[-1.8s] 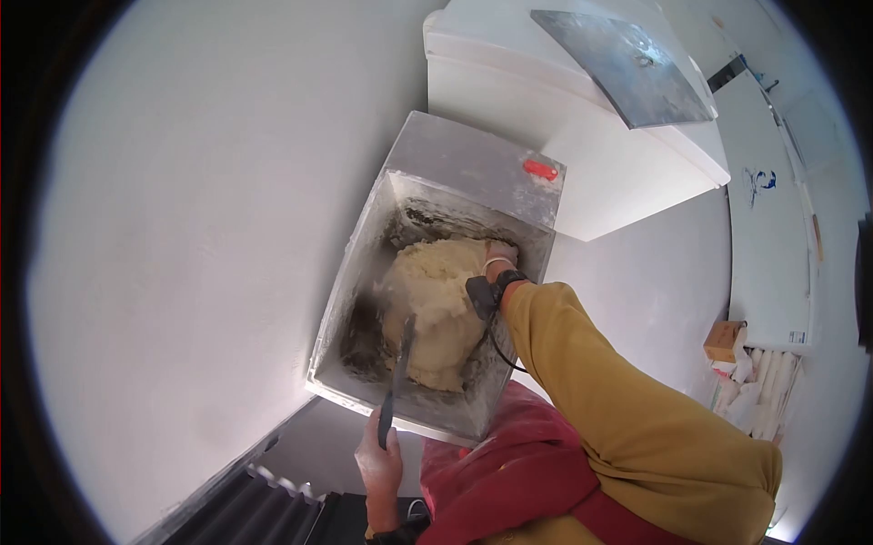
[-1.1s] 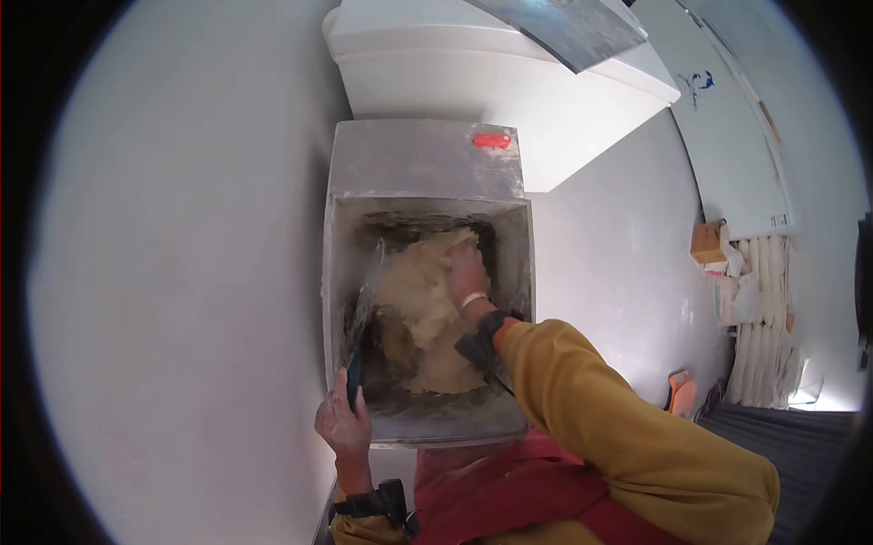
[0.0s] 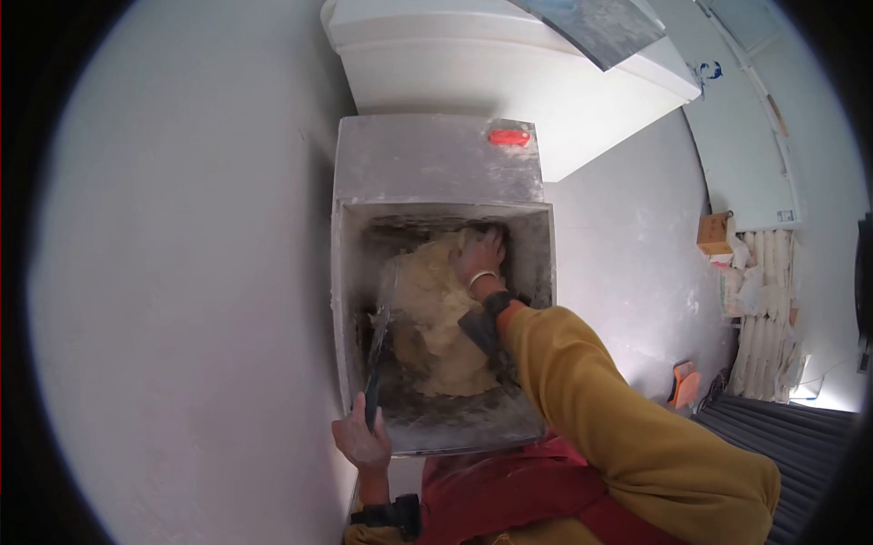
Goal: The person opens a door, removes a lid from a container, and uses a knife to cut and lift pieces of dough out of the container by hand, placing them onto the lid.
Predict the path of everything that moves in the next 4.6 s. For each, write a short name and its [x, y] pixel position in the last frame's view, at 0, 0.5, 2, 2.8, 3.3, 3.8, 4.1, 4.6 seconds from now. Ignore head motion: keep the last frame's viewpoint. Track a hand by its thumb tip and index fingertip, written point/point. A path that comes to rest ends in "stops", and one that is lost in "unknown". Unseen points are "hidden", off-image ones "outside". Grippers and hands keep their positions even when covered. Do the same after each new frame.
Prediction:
large kitchen knife with dark handle: [381, 334] [377, 334] [380, 335] [383, 355] [379, 345] [380, 336] [381, 339] [383, 345]
large mass of dough: [436, 316] [438, 319] [436, 318] [443, 331] [440, 322] [443, 319] [444, 322] [451, 331]
right hand: [454, 251]/[472, 231] [443, 292]/[450, 268] [436, 269]/[432, 242] [464, 345]/[456, 324] [468, 261]/[445, 239] [461, 250]/[460, 244] [488, 262]/[485, 259] [471, 355]/[466, 340]

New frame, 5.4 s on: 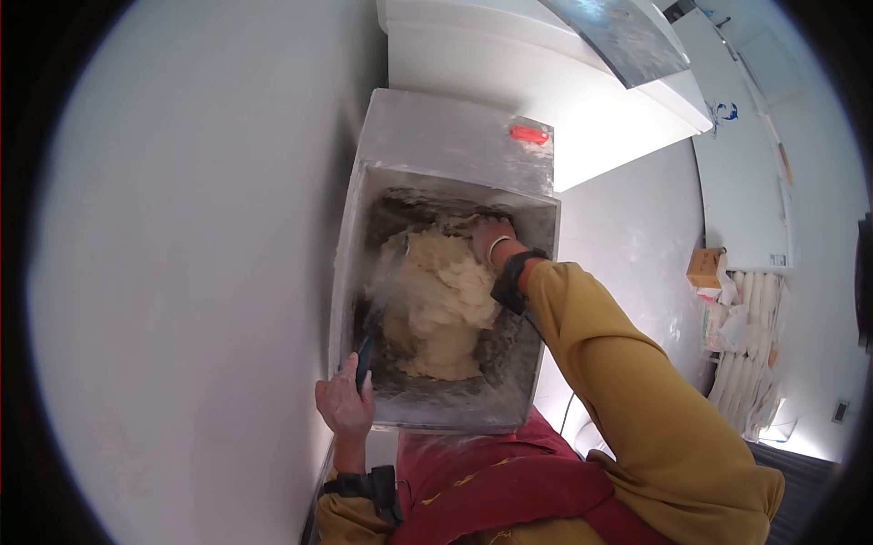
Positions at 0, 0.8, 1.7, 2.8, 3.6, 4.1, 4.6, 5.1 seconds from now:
large kitchen knife with dark handle: [381, 302] [383, 296] [383, 295] [380, 317] [430, 299] [425, 286] [431, 289] [437, 317]
large mass of dough: [436, 300] [437, 297] [432, 302] [434, 311] [457, 318] [440, 298] [434, 306] [443, 311]
left hand: [367, 373]/[351, 354] [366, 374]/[352, 356] [366, 375]/[351, 354] [367, 374]/[354, 355] [409, 318]/[399, 307] [407, 313]/[397, 300] [420, 312]/[412, 303] [407, 344]/[410, 319]
right hand: [479, 246]/[477, 231] [466, 247]/[450, 239] [455, 239]/[458, 233] [456, 296]/[458, 273] [465, 381]/[468, 335] [442, 311]/[465, 260] [456, 299]/[465, 270] [469, 340]/[474, 314]

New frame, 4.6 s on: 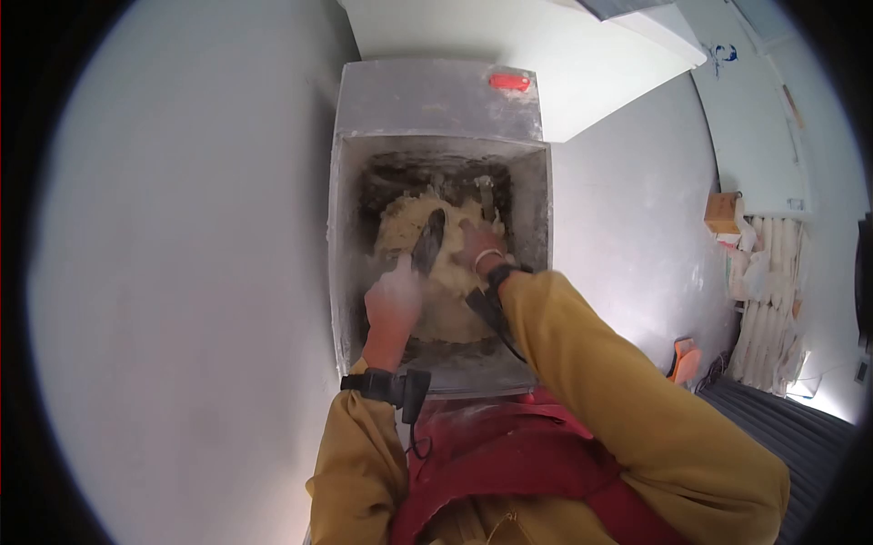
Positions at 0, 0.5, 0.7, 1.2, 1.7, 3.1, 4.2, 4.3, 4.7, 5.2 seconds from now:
large kitchen knife with dark handle: [424, 249] [430, 277] [448, 255] [449, 266] [436, 271] [441, 303] [439, 286] [441, 284] [395, 293] [443, 308]
large mass of dough: [436, 268] [438, 267] [440, 261] [440, 261] [434, 258] [433, 261] [424, 254] stops
large round lump of dough: hidden hidden hidden hidden hidden [484, 301] [472, 263] [474, 266] [482, 306] [504, 320]
left hand: [415, 275]/[406, 266] [402, 308]/[402, 282] [432, 272]/[434, 254] [438, 294]/[440, 272] [429, 287]/[429, 268] [428, 325]/[427, 306] [432, 320]/[427, 289] [432, 318]/[428, 289] [381, 333]/[377, 305] [428, 335]/[425, 310]
right hand: [457, 258]/[464, 228] [473, 299]/[476, 272] [474, 303]/[477, 276] [480, 324]/[482, 297] [447, 306]/[470, 249] [491, 320]/[496, 297] [450, 277]/[489, 270] [460, 276]/[492, 270] [487, 279]/[482, 284] [513, 285]/[502, 288]

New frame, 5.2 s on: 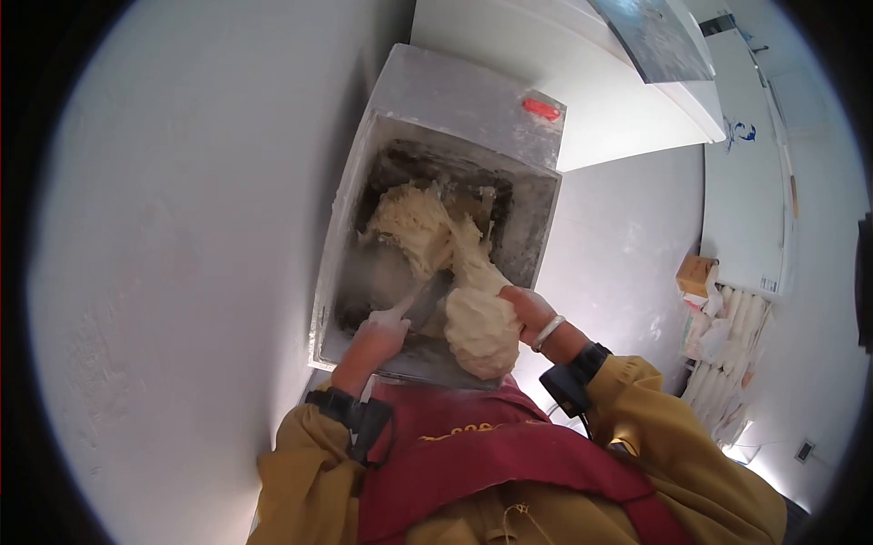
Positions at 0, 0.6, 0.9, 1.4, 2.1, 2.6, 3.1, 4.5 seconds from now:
large kitchen knife with dark handle: [426, 300] [444, 308] [412, 268] [448, 274] [455, 323] [438, 372] [650, 226] [440, 390]
large mass of dough: [409, 245] [409, 245] [409, 245] [409, 245] [409, 245] [409, 245] [409, 245] [426, 252]
large round lump of dough: [480, 324] [491, 330] [489, 334] [495, 343] [505, 358] [551, 365] [817, 218] [480, 96]
left hand: [407, 322]/[408, 298] [433, 320]/[437, 298] [387, 301]/[386, 274] [431, 291]/[435, 267] [447, 326]/[450, 305] [428, 394]/[444, 345] [638, 290]/[633, 183] [460, 428]/[434, 410]
right hand: [497, 294]/[485, 295] [511, 301]/[497, 304] [511, 312]/[496, 310] [518, 333]/[500, 326] [536, 341]/[512, 334] [642, 358]/[598, 311] unknown

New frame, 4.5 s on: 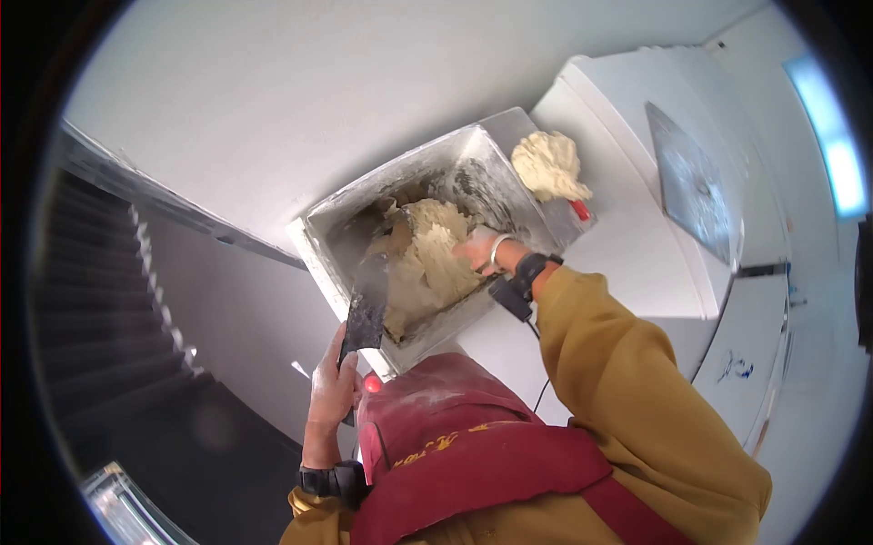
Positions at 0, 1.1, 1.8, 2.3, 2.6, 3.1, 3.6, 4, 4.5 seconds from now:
large kitchen knife with dark handle: [366, 308] [365, 310] [361, 301] [363, 308] [365, 308] [396, 289] [396, 302] [376, 296] [394, 284]
long piece of dough: hidden hidden [478, 281] [490, 279] [523, 278] [602, 258] [775, 99] [564, 121] [538, 139]
left hand: [351, 355]/[343, 324] [371, 361]/[358, 343] [363, 347]/[352, 328] [364, 349]/[353, 330] [362, 344]/[358, 331] [383, 325]/[377, 300] [381, 340]/[376, 313] [371, 343]/[359, 319] [402, 319]/[384, 300]
right hand: [452, 257]/[462, 256] [445, 280]/[448, 257] [454, 296]/[455, 264] [462, 287]/[457, 271] [509, 281]/[504, 264] [632, 242]/[611, 218] unknown

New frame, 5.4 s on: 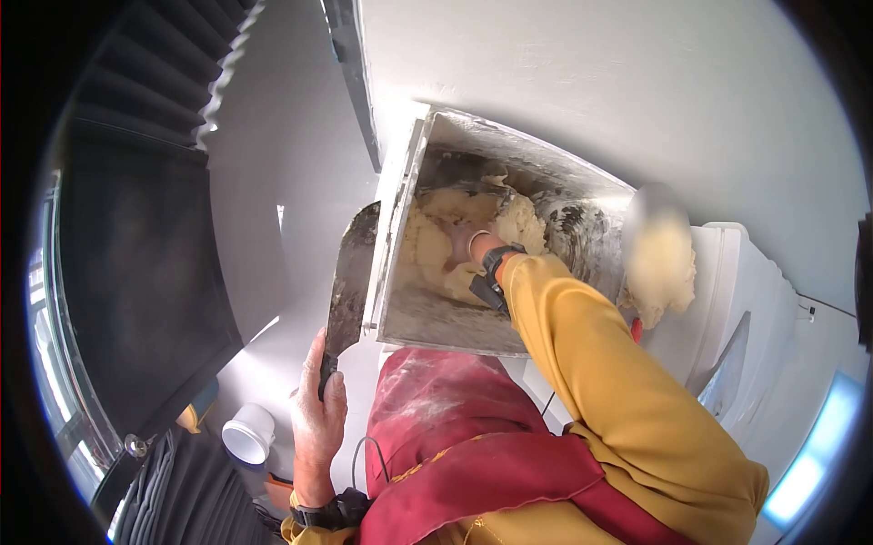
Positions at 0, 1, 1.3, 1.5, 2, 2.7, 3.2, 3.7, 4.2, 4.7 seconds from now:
large kitchen knife with dark handle: [349, 286] [374, 224] [471, 206] [487, 225] [462, 235] [350, 253] [291, 318] [298, 305] [281, 282] [269, 268]
large mass of dough: [461, 245] [478, 249] [488, 255] [488, 255] [488, 255] [488, 255] [452, 244] [469, 235] stops
small piece of dough: hidden [544, 296] [800, 275] [688, 255] [677, 261] stops
left hand: [335, 378]/[321, 337] [333, 329]/[326, 270] [399, 301]/[405, 242] [419, 314]/[425, 258] [406, 322]/[405, 266] [323, 352]/[313, 299] [301, 404]/[280, 374] [305, 397]/[285, 363] [287, 375]/[266, 341] [275, 363]/[255, 323]
right hand: [450, 269]/[443, 219] [555, 316]/[546, 286] [810, 295]/[819, 266] [674, 270]/[701, 255] [706, 288]/[727, 269] [513, 236]/[507, 208] [400, 225]/[403, 196] [409, 229]/[412, 218] [438, 268]/[432, 262] [458, 242]/[452, 211]

